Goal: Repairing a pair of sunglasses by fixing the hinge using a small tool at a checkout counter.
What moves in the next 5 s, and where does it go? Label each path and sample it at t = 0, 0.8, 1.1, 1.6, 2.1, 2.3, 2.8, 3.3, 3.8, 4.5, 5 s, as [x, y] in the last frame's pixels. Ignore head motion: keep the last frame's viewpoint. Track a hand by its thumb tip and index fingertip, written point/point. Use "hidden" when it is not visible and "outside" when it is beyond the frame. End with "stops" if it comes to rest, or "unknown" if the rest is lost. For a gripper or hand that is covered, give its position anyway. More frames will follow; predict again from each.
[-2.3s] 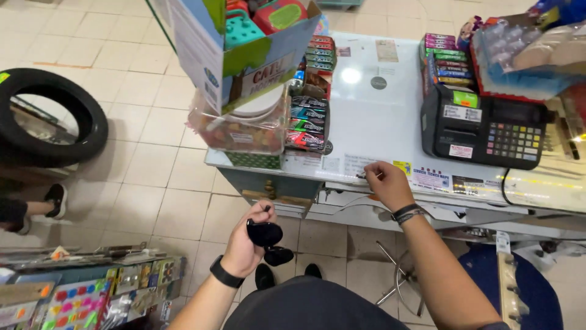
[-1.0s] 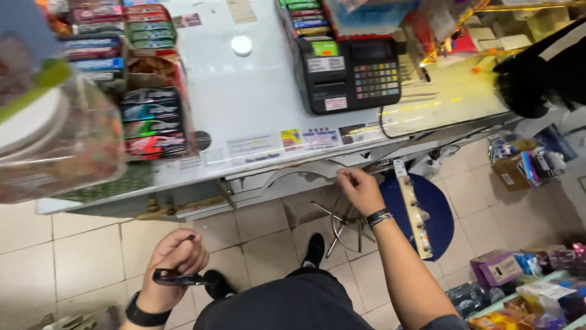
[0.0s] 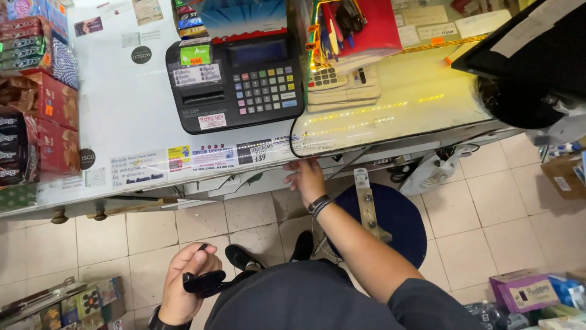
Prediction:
black sunglasses: [204, 282] [204, 281] [222, 284] [239, 290] [272, 264] [291, 243] [301, 234] [280, 247] [270, 263] [201, 290] [196, 275]
teal wooden drawer with compartments: [417, 147] [417, 147] [433, 143] [470, 137] [486, 156] [485, 161] [472, 148] [443, 138] [420, 140] stops
left hand: [202, 254]/[215, 250] [204, 249]/[217, 248] [219, 252]/[232, 252] [242, 253]/[255, 253] [286, 234]/[294, 241] [300, 220]/[306, 230] [301, 208]/[309, 216] [272, 221]/[283, 227] [262, 242]/[273, 251] [194, 263]/[208, 272] [190, 248]/[203, 259]
right hand: [302, 159]/[292, 157] [403, 147]/[392, 149] [420, 140]/[395, 142] [432, 156]/[400, 153] [441, 210]/[405, 202] [438, 211]/[411, 194] [432, 187]/[402, 166] [426, 138]/[405, 144] [351, 172]/[350, 174] [358, 159]/[348, 155] [312, 176]/[308, 172]

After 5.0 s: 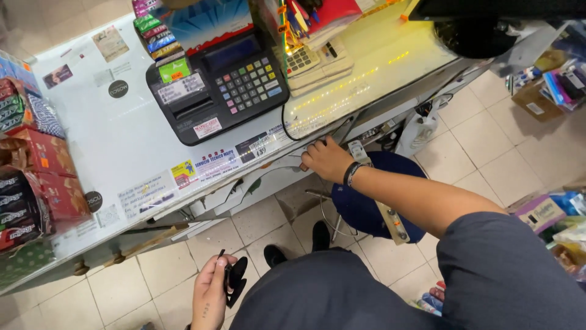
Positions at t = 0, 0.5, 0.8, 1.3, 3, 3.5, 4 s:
black sunglasses: [234, 280] [225, 291] [222, 291] [272, 281] hidden hidden [396, 123]
left hand: [221, 258]/[237, 264] [215, 268]/[229, 273] [215, 266]/[228, 273] [260, 263]/[272, 268] unknown
right hand: [313, 161]/[308, 158] [311, 151]/[291, 151] [307, 158]/[296, 149] [302, 159]/[288, 152] [305, 137]/[296, 132] [351, 168]/[348, 164] [450, 161]/[454, 168]

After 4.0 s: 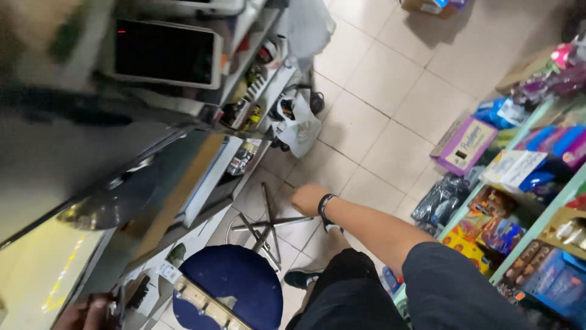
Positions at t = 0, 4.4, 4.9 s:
black sunglasses: [116, 307] hidden outside
small white and blue screwdriver: hidden [287, 167] [265, 314]
left hand: [102, 298]/[112, 297] [82, 246]/[90, 247] outside
right hand: [292, 204]/[303, 207] [289, 169]/[286, 162] [264, 322]/[243, 299]

